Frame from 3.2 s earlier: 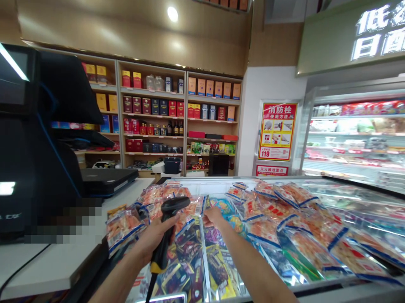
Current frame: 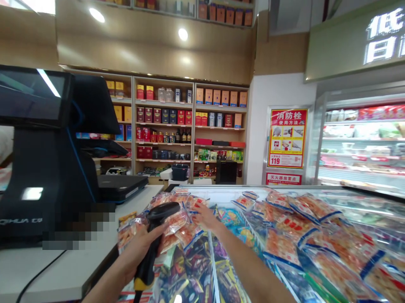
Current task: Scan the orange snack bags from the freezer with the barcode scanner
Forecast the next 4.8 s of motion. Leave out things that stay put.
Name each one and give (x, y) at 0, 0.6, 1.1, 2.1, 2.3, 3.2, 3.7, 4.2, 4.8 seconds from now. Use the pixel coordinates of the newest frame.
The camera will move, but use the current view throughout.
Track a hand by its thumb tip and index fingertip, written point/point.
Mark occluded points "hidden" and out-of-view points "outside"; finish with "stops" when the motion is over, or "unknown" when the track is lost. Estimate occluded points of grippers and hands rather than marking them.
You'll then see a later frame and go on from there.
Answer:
black and yellow barcode scanner: (154, 238) (182, 235) (187, 250) (188, 250) (172, 246) (201, 257) (208, 260) (203, 260) (202, 261)
orange snack bag with blue trim: (246, 203) (245, 201) (242, 202) (233, 214) (210, 231) (220, 243) hidden hidden hidden
orange snack bag with blue trim: (282, 246) (282, 246) (282, 246) (282, 246) (282, 246) (284, 246) (265, 241) (257, 240) (246, 238)
left hand: (169, 221)/(164, 237) (194, 223)/(189, 239) (201, 234)/(195, 248) (205, 236)/(197, 251) (189, 231)/(183, 245) (216, 242)/(210, 255) (223, 247)/(217, 259) (218, 247)/(212, 261) (218, 247)/(212, 260)
right hand: (195, 213)/(190, 209) (243, 210)/(241, 202) (251, 208)/(247, 204) (246, 216)/(241, 211) (229, 234)/(221, 226) (277, 256)/(270, 235) (266, 254)/(257, 244) unknown

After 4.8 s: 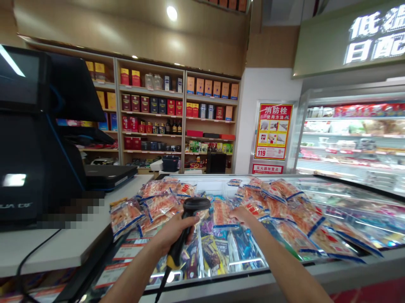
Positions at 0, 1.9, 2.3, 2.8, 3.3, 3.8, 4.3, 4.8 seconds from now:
black and yellow barcode scanner: (185, 227) (174, 212) (192, 217) (193, 224) (194, 226) (172, 218) (157, 220) (183, 218)
orange snack bag with blue trim: (223, 212) (200, 225) stops
orange snack bag with blue trim: hidden (248, 204) (251, 202) (242, 196) (239, 193) (227, 191) (184, 208) hidden
left hand: (198, 217)/(193, 226) (186, 200)/(182, 212) (204, 207)/(198, 215) (206, 212)/(200, 220) (208, 216)/(202, 222) (187, 207)/(182, 218) (173, 208)/(168, 218) (197, 207)/(191, 215)

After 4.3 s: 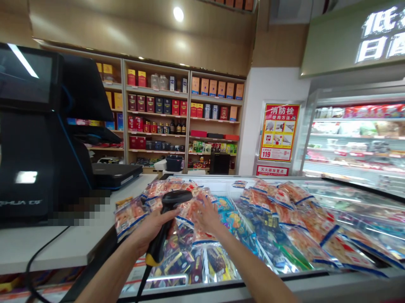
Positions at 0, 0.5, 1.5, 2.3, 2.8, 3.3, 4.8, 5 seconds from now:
black and yellow barcode scanner: (165, 222) (190, 221) (200, 218) (194, 214) (172, 214) (163, 214) (204, 221) (199, 223)
orange snack bag with blue trim: (256, 199) (260, 196) (241, 200) (237, 199) (214, 189) hidden (202, 188) (202, 188)
orange snack bag with blue trim: hidden hidden hidden (259, 199) (259, 199) (259, 199) (251, 196) (242, 197)
left hand: (180, 210)/(175, 221) (204, 210)/(199, 218) (212, 206)/(208, 216) (206, 203)/(202, 211) (185, 200)/(180, 209) (176, 200)/(171, 209) (217, 209)/(210, 217) (213, 209)/(207, 217)
right hand: (197, 212)/(196, 201) (255, 198)/(256, 186) (247, 199)/(246, 195) (243, 200)/(241, 195) (223, 189)/(219, 187) unknown

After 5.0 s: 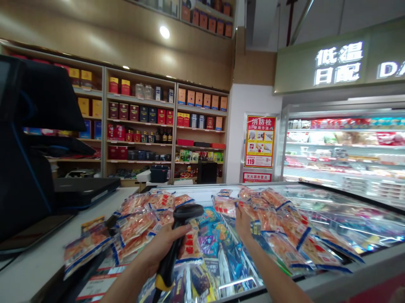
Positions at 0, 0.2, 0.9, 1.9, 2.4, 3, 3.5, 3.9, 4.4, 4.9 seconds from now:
black and yellow barcode scanner: (176, 240) (174, 240) (175, 239) (171, 235) (112, 242) (116, 244) (161, 237) (166, 241) (169, 241) (171, 241)
orange snack bag with blue trim: (225, 206) (221, 223) (218, 226) (211, 207) (180, 207) (173, 201) stops
orange snack bag with blue trim: hidden (228, 215) (228, 215) (228, 215) (228, 215) (228, 215) (229, 212) (229, 217) (232, 215) (220, 220)
left hand: (191, 223)/(185, 232) (189, 224)/(183, 234) (189, 223)/(182, 234) (186, 219)/(181, 229) (136, 220)/(127, 236) (139, 222)/(131, 240) (176, 220)/(170, 236) (182, 223)/(176, 238) (185, 225)/(179, 237) (187, 224)/(180, 234)
right hand: (236, 210)/(233, 205) (235, 228)/(227, 230) (222, 224)/(225, 223) (216, 207)/(218, 209) (189, 205)/(191, 198) (185, 205)/(190, 196) (226, 223)/(230, 212) (226, 226)/(230, 214) (246, 209)/(244, 207) (224, 218)/(226, 217)

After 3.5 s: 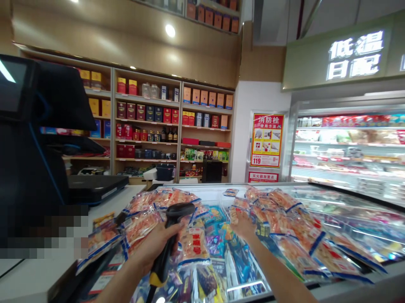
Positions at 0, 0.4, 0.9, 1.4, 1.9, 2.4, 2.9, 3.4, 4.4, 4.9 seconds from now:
black and yellow barcode scanner: (170, 238) (174, 242) (178, 242) (179, 242) (190, 236) (183, 235) (119, 233) (105, 240) (186, 228) (201, 229)
orange snack bag with blue trim: (238, 215) (238, 219) (241, 217) (229, 222) (226, 210) (221, 209) (189, 196) (163, 201) (158, 200) (158, 200)
left hand: (184, 221)/(179, 238) (190, 225)/(184, 239) (194, 226)/(188, 238) (195, 226)/(188, 236) (204, 222)/(198, 232) (198, 219)/(192, 226) (140, 214)/(132, 229) (127, 219)/(119, 233) (199, 214)/(193, 224) (213, 215)/(209, 227)
right hand: (233, 225)/(237, 213) (233, 228)/(237, 215) (254, 211)/(252, 208) (231, 219)/(233, 219) (230, 210)/(231, 205) (227, 208)/(228, 204) (199, 193)/(202, 191) (173, 195)/(179, 187) (238, 216)/(237, 214) (242, 211)/(244, 204)

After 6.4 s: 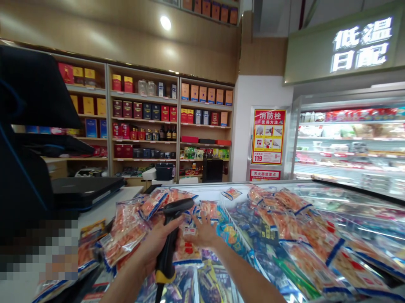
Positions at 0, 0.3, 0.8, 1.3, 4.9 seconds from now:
black and yellow barcode scanner: (171, 236) (176, 231) (205, 209) (211, 227) (204, 250)
orange snack bag with blue trim: (208, 211) (202, 203) hidden hidden hidden
orange snack bag with blue trim: (232, 194) (232, 194) (233, 192) (240, 201) hidden
orange snack bag with blue trim: (258, 196) (258, 196) (258, 196) (258, 196) (238, 201)
left hand: (184, 217)/(180, 229) (189, 215)/(186, 225) (213, 202)/(210, 212) (223, 212)/(218, 223) (219, 233)/(212, 242)
right hand: (186, 240)/(193, 215) (190, 225)/(191, 214) (229, 198)/(226, 193) (250, 205)/(247, 200) (240, 203)/(245, 208)

